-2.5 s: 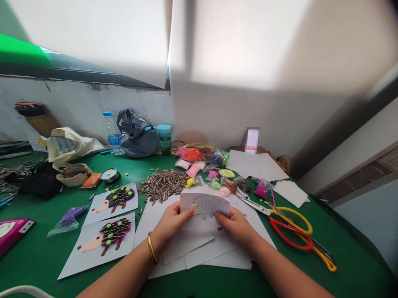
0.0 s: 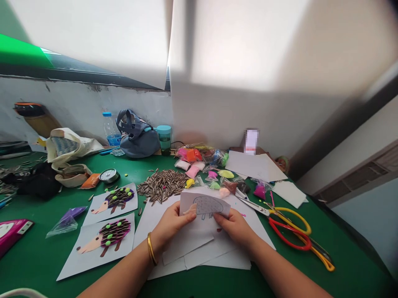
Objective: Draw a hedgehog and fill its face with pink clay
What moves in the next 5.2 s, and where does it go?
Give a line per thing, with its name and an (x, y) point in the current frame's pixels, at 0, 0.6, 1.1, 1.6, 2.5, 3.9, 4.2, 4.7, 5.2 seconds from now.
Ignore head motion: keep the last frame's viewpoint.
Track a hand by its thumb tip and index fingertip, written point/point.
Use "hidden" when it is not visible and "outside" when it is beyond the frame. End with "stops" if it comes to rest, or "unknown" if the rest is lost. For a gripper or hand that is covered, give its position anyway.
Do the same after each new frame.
paper card with hedgehog outline: (205, 206) (206, 203) (208, 202) (207, 203) (208, 201) (205, 220) (209, 227) (207, 227) (201, 232)
small bag of black clay: (242, 186) (242, 186) (242, 186) (242, 186) (242, 186) (242, 186) (242, 186) (241, 185) (201, 211)
left hand: (198, 214)/(197, 204) (198, 211)/(197, 205) (193, 206)/(194, 207) unknown
right hand: (213, 215)/(208, 216) (214, 213)/(209, 211) (215, 211)/(209, 209) (214, 211)/(209, 209) (215, 210)/(210, 209) (219, 216)/(217, 196) (226, 206)/(223, 207) (245, 186)/(244, 178) (207, 215)/(198, 206)

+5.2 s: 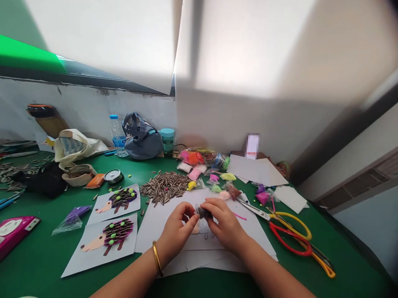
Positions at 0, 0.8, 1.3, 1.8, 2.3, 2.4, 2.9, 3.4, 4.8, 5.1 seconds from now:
small bag of black clay: (203, 212) (206, 217) (207, 220) (205, 220) (211, 199) (210, 197) stops
tiny black clay ball: hidden hidden hidden hidden (192, 210) (194, 208) (191, 214) (198, 214) (201, 216) (202, 217)
left hand: (198, 215)/(196, 215) (199, 219)/(201, 213) (196, 216)/(197, 221) (193, 212)/(192, 221) (194, 210)/(193, 208) (195, 210)/(194, 206) (194, 210)/(193, 219) (199, 214)/(197, 199) (199, 218)/(203, 217) (200, 218)/(204, 217)
right hand: (209, 217)/(201, 207) (208, 218)/(202, 215) (204, 222)/(202, 221) (205, 223)/(203, 222) (209, 203)/(208, 198) (210, 201)/(208, 195) (216, 207)/(207, 195) (207, 222)/(199, 214) (207, 219)/(203, 219) (207, 221)/(200, 219)

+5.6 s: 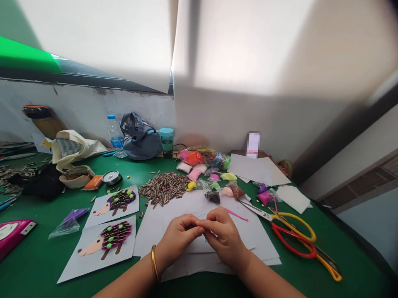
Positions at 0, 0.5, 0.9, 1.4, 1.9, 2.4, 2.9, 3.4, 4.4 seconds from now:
left hand: (206, 227)/(204, 230) (202, 219)/(201, 224) (200, 220)/(196, 228) (201, 223)/(199, 225) (201, 223)/(198, 226) (200, 221)/(198, 229) (202, 222)/(200, 234) (193, 248)/(195, 219) unknown
right hand: (206, 227)/(195, 221) (211, 223)/(201, 213) (210, 223)/(200, 216) (210, 222)/(200, 216) (210, 223)/(200, 217) (209, 224)/(200, 218) (203, 227)/(198, 223) (200, 227)/(196, 226) (203, 228)/(195, 227)

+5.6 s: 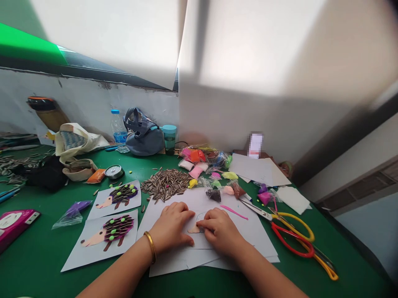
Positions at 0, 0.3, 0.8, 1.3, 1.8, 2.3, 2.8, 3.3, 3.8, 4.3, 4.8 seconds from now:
small bag of black clay: (214, 195) (214, 195) (214, 195) (213, 194) (207, 215) (205, 218) stops
left hand: (194, 245)/(196, 218) (194, 246)/(196, 217) (192, 246)/(196, 216) (197, 223)/(195, 214) (196, 216)/(197, 215) (199, 215)/(200, 217) (199, 218)/(200, 220) (199, 217)/(199, 217) (201, 219)/(198, 215) stops
right hand: (207, 228)/(195, 226) (211, 219)/(201, 215) (225, 203)/(222, 198) (219, 201)/(216, 191) (207, 220)/(203, 209) (206, 220)/(202, 215) (203, 228)/(201, 218) (205, 225)/(197, 214) (206, 223)/(201, 211) (206, 224)/(200, 216) (203, 225)/(200, 223)

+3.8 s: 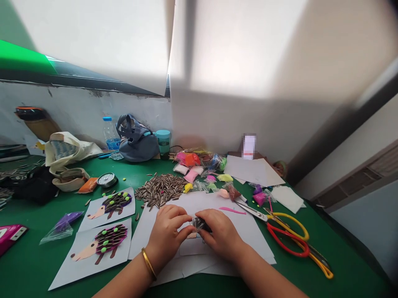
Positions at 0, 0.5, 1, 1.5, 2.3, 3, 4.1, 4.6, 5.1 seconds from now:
small bag of black clay: (200, 223) (201, 226) (200, 226) (200, 226) (215, 206) (216, 206) (220, 205) stops
small bag of brown clay: (233, 192) (233, 192) (233, 192) (233, 192) (233, 192) (233, 192) (202, 214) (201, 220) (201, 222)
left hand: (195, 225)/(192, 221) (195, 227)/(195, 222) (195, 227)/(197, 224) (195, 228)/(200, 219) (189, 256)/(195, 211) (189, 255)/(196, 212) (189, 218)/(194, 213) (191, 219)/(193, 216) (193, 223)/(195, 222)
right hand: (201, 229)/(196, 217) (201, 230)/(194, 223) (198, 231)/(194, 229) (199, 225)/(193, 224) (219, 211)/(210, 201) (221, 208)/(213, 200) (207, 223)/(197, 210) (205, 228)/(194, 214) (195, 228)/(197, 225)

